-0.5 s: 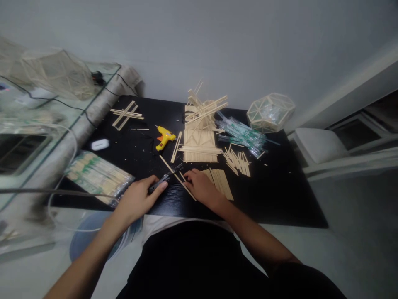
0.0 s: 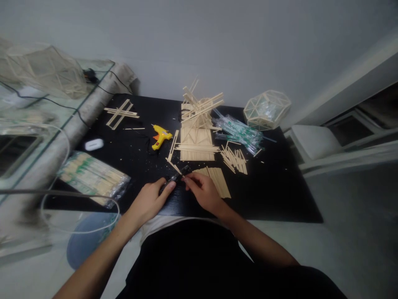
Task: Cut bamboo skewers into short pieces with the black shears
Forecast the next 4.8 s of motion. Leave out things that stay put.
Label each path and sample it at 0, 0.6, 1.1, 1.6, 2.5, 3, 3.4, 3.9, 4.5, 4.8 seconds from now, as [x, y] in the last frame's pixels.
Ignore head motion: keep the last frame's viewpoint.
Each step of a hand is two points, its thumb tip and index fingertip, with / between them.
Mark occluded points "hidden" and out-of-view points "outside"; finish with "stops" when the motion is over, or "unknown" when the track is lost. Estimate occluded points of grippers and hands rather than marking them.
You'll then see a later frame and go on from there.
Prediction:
black shears: [174, 179] [182, 179] [186, 179] [185, 187] [199, 176] [164, 156] stops
bamboo skewer: [177, 170] [188, 174] [196, 181] [198, 183] [197, 198] [182, 189] [182, 189] [183, 181] [210, 175] [210, 177]
left hand: [175, 182]/[169, 194] [181, 183]/[177, 191] [185, 183]/[179, 193] [191, 188]/[176, 196] [199, 185]/[197, 185] [176, 170]/[170, 173] stops
right hand: [184, 178]/[182, 184] [191, 178]/[191, 187] [195, 179]/[193, 183] [191, 178]/[193, 181] [193, 177]/[191, 180] [221, 168]/[220, 168] [227, 166]/[230, 163] [185, 188]/[183, 184] [213, 183]/[210, 180] [213, 182]/[210, 180]

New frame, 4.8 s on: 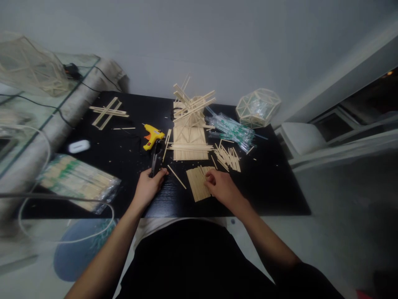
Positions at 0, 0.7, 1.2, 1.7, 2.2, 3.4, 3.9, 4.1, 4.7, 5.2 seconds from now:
black shears: [156, 158] [156, 159] [155, 160] [155, 164] [155, 168] [184, 176] stops
bamboo skewer: hidden [194, 150] [201, 148] [234, 178] [209, 182] [201, 172] [198, 173] [199, 172] [199, 173] [201, 177]
right hand: [207, 181]/[205, 179] [209, 153]/[207, 156] [219, 147]/[216, 148] [224, 150]/[224, 147] [199, 173]/[198, 170] [195, 173]/[195, 174] [193, 173]/[194, 174] [196, 173]/[194, 175] [196, 172]/[200, 184] [196, 175]/[196, 184]

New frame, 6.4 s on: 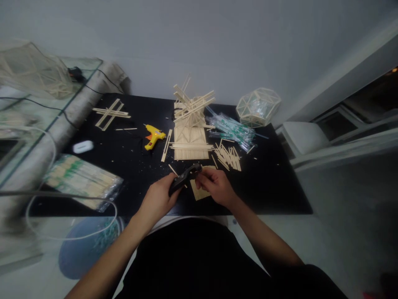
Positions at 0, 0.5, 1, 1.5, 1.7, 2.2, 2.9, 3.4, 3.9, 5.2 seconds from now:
black shears: [184, 178] [183, 175] [169, 168] [152, 165] [137, 164] [166, 186] [138, 160] [133, 155] [154, 149] [157, 156]
bamboo skewer: [198, 174] [196, 170] [186, 182] [178, 185] [172, 182] [187, 179] [165, 188] [158, 183] [167, 170] [170, 164]
left hand: [179, 185]/[179, 185] [180, 184]/[176, 188] [181, 179]/[180, 183] [167, 175]/[163, 182] [155, 173]/[151, 181] [170, 193]/[165, 200] [154, 171]/[149, 176] [147, 167]/[143, 171] [159, 160]/[157, 159] [173, 170]/[168, 165]
right hand: [195, 174]/[198, 185] [192, 174]/[193, 182] [188, 180]/[188, 186] [185, 192]/[186, 191] [189, 187]/[190, 187] [192, 164]/[194, 168] [171, 177]/[171, 178] [180, 181]/[173, 178] [169, 179]/[167, 178] [173, 178]/[173, 179]

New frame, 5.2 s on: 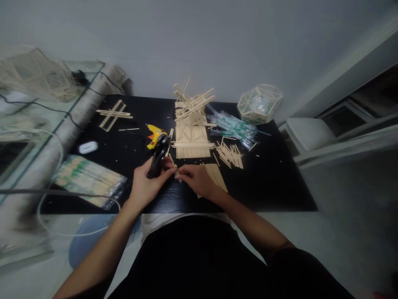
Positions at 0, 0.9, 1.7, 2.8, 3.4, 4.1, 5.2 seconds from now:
black shears: [159, 154] [162, 161] [156, 160] [149, 169] [158, 173] [161, 175] [142, 172]
bamboo skewer: [172, 163] [177, 166] [172, 170] [169, 165] [169, 166] [167, 166] [155, 168]
left hand: [175, 168]/[169, 164] [178, 173]/[172, 169] [174, 172]/[168, 171] [145, 180]/[142, 167] [147, 185]/[149, 168] [145, 185]/[149, 172] [145, 178]/[141, 174]

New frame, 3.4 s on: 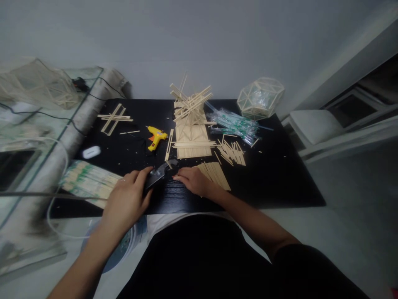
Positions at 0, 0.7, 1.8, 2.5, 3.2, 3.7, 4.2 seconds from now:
black shears: [160, 174] [163, 175] [144, 174] [168, 179] [175, 179] [180, 178] [179, 185]
bamboo skewer: [170, 166] [169, 166] [157, 169] [172, 167] [184, 171] [186, 171] [196, 183]
left hand: [149, 186]/[150, 169] [148, 187]/[151, 174] [147, 179]/[144, 176] [170, 180]/[164, 195] [177, 180]/[172, 190] [180, 181]/[173, 192] [184, 185]/[174, 195]
right hand: [174, 177]/[172, 180] [175, 177]/[171, 179] [182, 177]/[180, 174] [177, 178]/[177, 183] [185, 175]/[185, 183] [190, 176]/[191, 184] [189, 174]/[189, 174]

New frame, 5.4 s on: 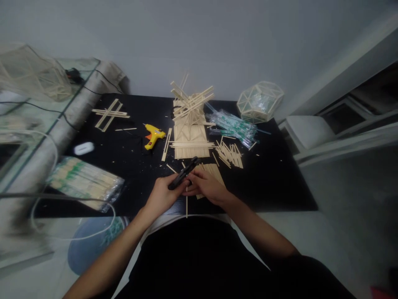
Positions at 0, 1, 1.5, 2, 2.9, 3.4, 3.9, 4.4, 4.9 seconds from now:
black shears: [183, 174] [169, 164] hidden hidden [170, 161] [169, 162] [156, 164] stops
short bamboo guide stick: [172, 169] [172, 169] [172, 169] [172, 169] [172, 169] [172, 169] [174, 176] [199, 170] [205, 169]
bamboo skewer: [187, 195] [189, 190] [189, 190] [189, 190] [185, 181] [204, 169] hidden hidden hidden
left hand: [187, 182]/[186, 183] [177, 173]/[172, 180] unknown
right hand: [183, 174]/[187, 179] [226, 166]/[226, 167] [221, 171]/[220, 174] [220, 170]/[220, 173] [188, 185]/[184, 182] [207, 174]/[203, 167] [182, 179]/[182, 179] [204, 176]/[204, 179] [209, 172]/[209, 174]

